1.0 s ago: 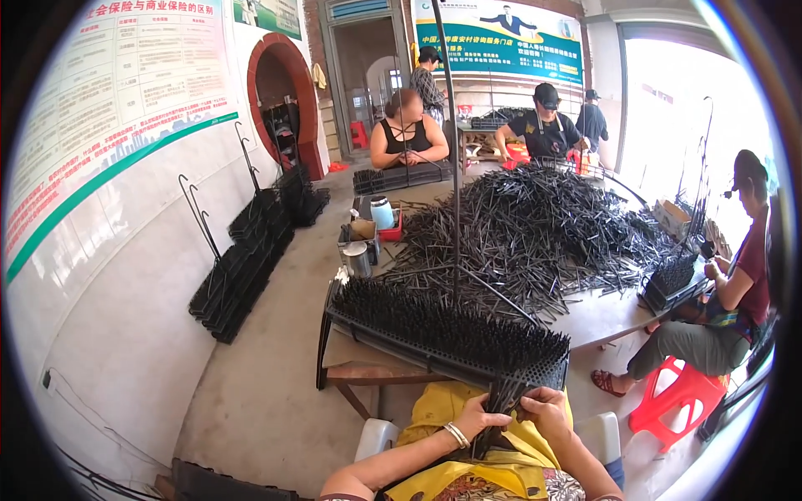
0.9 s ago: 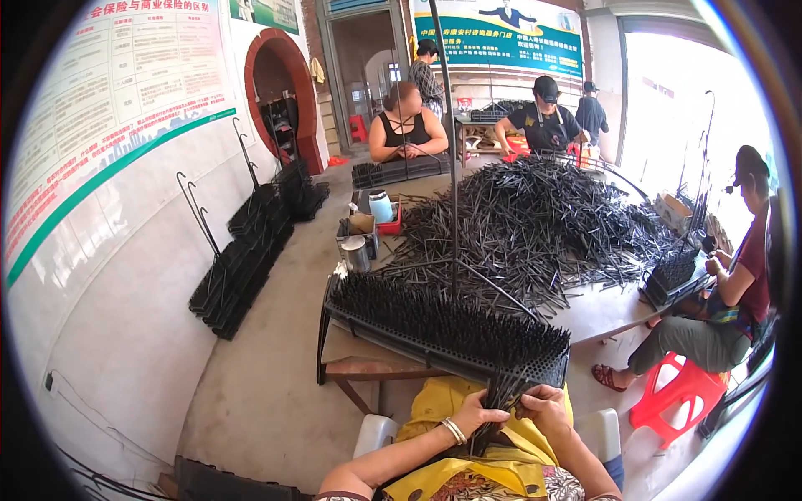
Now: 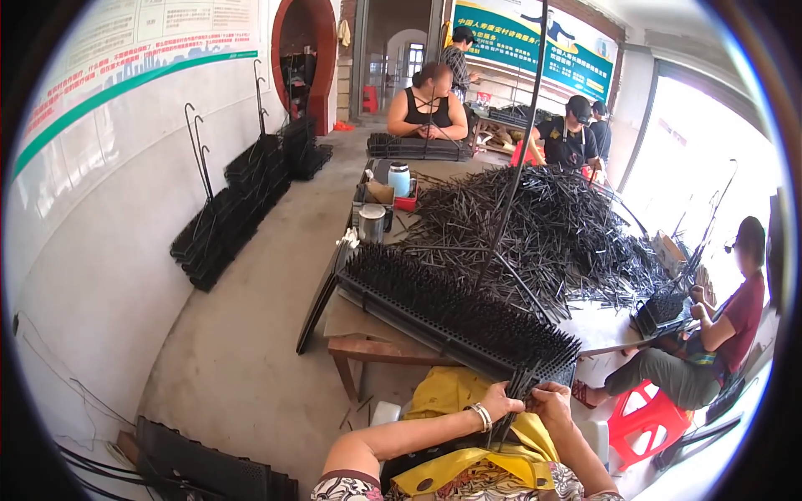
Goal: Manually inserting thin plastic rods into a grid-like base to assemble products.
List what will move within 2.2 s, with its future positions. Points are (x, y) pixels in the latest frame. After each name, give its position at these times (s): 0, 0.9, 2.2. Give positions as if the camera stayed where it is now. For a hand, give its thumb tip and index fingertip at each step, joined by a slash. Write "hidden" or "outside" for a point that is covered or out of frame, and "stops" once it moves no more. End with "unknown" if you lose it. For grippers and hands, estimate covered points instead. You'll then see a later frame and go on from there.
single thin black plastic rod: hidden (581, 359) (558, 334)
right hand: (535, 390)/(534, 389) (592, 358)/(593, 353) (562, 359)/(564, 353)

